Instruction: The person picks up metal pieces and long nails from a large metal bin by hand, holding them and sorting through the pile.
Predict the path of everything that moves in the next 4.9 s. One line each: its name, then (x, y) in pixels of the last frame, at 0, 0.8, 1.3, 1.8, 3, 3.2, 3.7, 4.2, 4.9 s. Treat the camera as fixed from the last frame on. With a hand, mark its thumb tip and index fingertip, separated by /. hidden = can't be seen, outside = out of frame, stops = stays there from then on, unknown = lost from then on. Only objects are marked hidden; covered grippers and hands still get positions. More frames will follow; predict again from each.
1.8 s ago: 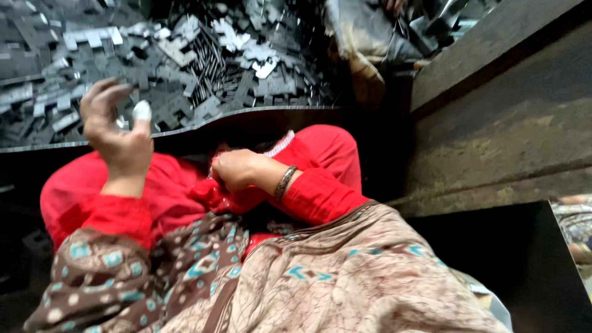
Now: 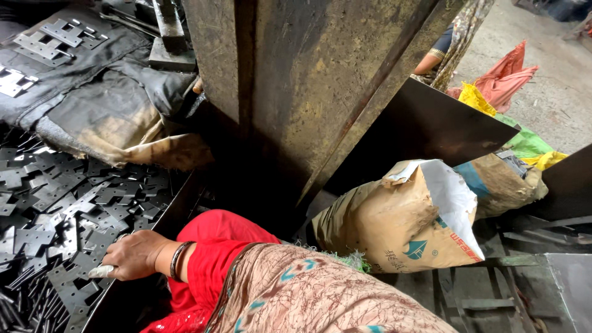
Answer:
left hand: (116, 308)/(106, 298) (267, 180)/(264, 172) (228, 203)/(223, 195) unknown
right hand: (98, 275)/(114, 269) outside outside (192, 327)/(145, 319) (162, 239)/(146, 230) (160, 240)/(148, 232) (167, 242)/(152, 235) (128, 316)/(106, 308) (92, 256)/(68, 251)

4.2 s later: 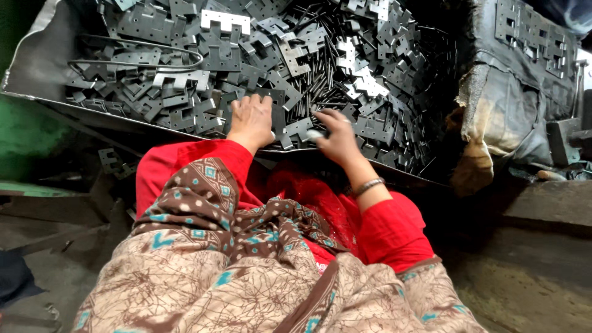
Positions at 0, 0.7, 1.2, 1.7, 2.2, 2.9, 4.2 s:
notched metal hinge plate: (266, 104) (269, 108) (262, 86) (242, 94) (327, 138) (589, 74) (559, 102)
notched metal hinge plate: hidden (367, 71) (347, 58) (353, 92) (337, 142) outside (563, 104)
notched metal hinge plate: hidden hidden hidden hidden hidden (302, 116) (274, 46)
left hand: (268, 131)/(267, 107) (260, 133)/(271, 110) (264, 94)/(268, 88) (240, 78)/(244, 64) (324, 128)/(333, 125) (277, 136)/(276, 112) (277, 50)/(275, 23)
right hand: (312, 135)/(317, 114) (365, 90)/(368, 68) (333, 84)/(339, 70) (356, 116)/(364, 79) (331, 153)/(335, 126) (566, 97)/outside (389, 119)/(399, 115)

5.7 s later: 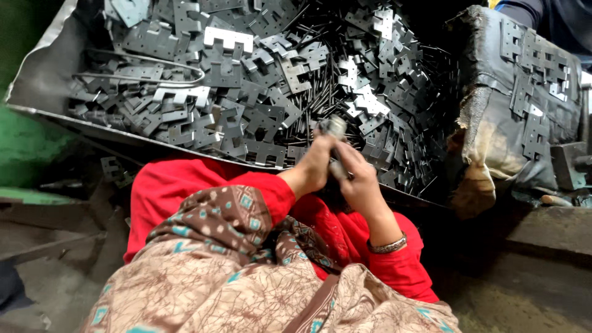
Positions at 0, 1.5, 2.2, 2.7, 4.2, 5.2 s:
notched metal hinge plate: (328, 148) (545, 128) (545, 128) (545, 128) hidden hidden
notched metal hinge plate: (335, 155) (550, 129) (550, 129) (550, 129) hidden hidden
notched metal hinge plate: hidden (243, 67) (304, 124) (294, 100) (528, 112) (526, 126)
notched metal hinge plate: hidden (323, 153) (374, 135) (370, 142) (528, 114) (531, 127)
left hand: (334, 128)/(339, 129) (240, 70)/(238, 51) (295, 124)/(303, 112) (302, 112)/(304, 107) (264, 142)/(273, 125) (283, 129)/(284, 107)
right hand: (335, 168)/(338, 142) (338, 156)/(341, 135) (379, 150)/(383, 138) (373, 149)/(372, 133) (506, 129)/(516, 109) (379, 153)/(385, 133)

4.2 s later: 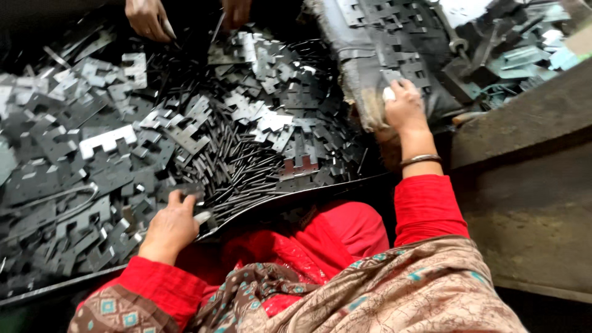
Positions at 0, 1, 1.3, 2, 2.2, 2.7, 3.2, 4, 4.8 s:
notched metal hinge plate: (393, 83) (390, 101) (390, 101) (390, 101) hidden hidden hidden hidden hidden
notched metal hinge plate: (396, 83) (394, 100) (394, 100) (394, 100) hidden hidden hidden hidden hidden
notched metal hinge plate: hidden hidden (186, 183) (87, 204) (155, 209) (225, 194) (308, 143) (407, 72) (410, 83)
notched metal hinge plate: hidden (291, 178) (292, 154) (259, 163) (259, 150) (227, 196) (311, 145) (409, 74) (413, 82)
notched metal hinge plate: hidden hidden hidden hidden hidden hidden hidden (147, 169) (226, 177)
left hand: (191, 217)/(193, 197) (202, 198)/(191, 177) (194, 193)/(191, 186) (66, 210)/(63, 189) (126, 201)/(139, 186) (211, 180)/(228, 176) (217, 148)/(205, 126) (135, 154)/(157, 152) (238, 188)/(239, 183)
right hand: (393, 99)/(391, 79) (298, 175)/(292, 155) (306, 163)/(304, 149) (263, 175)/(255, 172) (264, 154)/(256, 146) (235, 212)/(230, 196) (319, 163)/(313, 142) (410, 94)/(409, 74) (291, 147)/(291, 146)

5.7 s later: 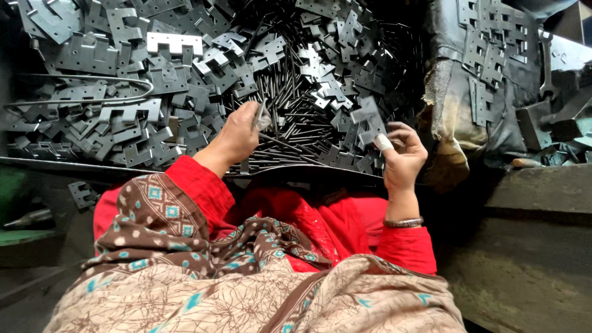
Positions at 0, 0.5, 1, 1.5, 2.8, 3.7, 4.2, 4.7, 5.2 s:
notched metal hinge plate: (260, 115) (212, 112) (273, 153) (347, 137) (474, 104) hidden hidden hidden hidden
notched metal hinge plate: (369, 121) (333, 144) (278, 157) (350, 140) (478, 105) hidden hidden hidden hidden
notched metal hinge plate: hidden hidden hidden hidden hidden (200, 105) (193, 94) (274, 121) (265, 125)
notched metal hinge plate: hidden hidden hidden hidden hidden (278, 124) (305, 135) (292, 126) (320, 147)
long metal nail: (263, 109) (235, 117) hidden hidden hidden hidden hidden hidden hidden
left hand: (258, 122)/(260, 116) (216, 97)/(221, 88) (276, 137)/(292, 128) (239, 134)/(219, 116) (209, 132)/(206, 106) (210, 109)/(204, 103) (207, 73)/(207, 62) (269, 125)/(270, 119) (267, 136)/(264, 125)
right hand: (378, 138)/(384, 134) (344, 156)/(345, 138) (293, 173)/(290, 148) (352, 145)/(347, 130) (311, 109)/(310, 88) (284, 121)/(292, 116) (322, 146)/(321, 136) (298, 140)/(284, 107) (326, 149)/(325, 135)

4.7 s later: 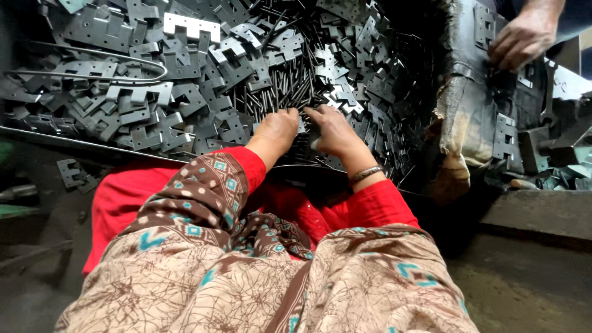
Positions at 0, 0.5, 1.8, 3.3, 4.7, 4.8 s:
notched metal hinge plate: (294, 122) (285, 124) (470, 100) (516, 134) stops
notched metal hinge plate: (314, 130) (339, 153) (471, 102) (519, 135) stops
notched metal hinge plate: hidden hidden hidden (220, 46) (253, 90) (256, 100)
left hand: (287, 125)/(288, 119) (283, 136)/(282, 124) (221, 102)/(216, 77) (226, 61)/(216, 34) (260, 80)/(267, 72) (260, 90)/(265, 81)
right hand: (316, 144)/(306, 109) (342, 156)/(343, 142) (463, 123)/(482, 100) (360, 96)/(355, 84) (388, 151)/(400, 132) (386, 154)/(391, 134)

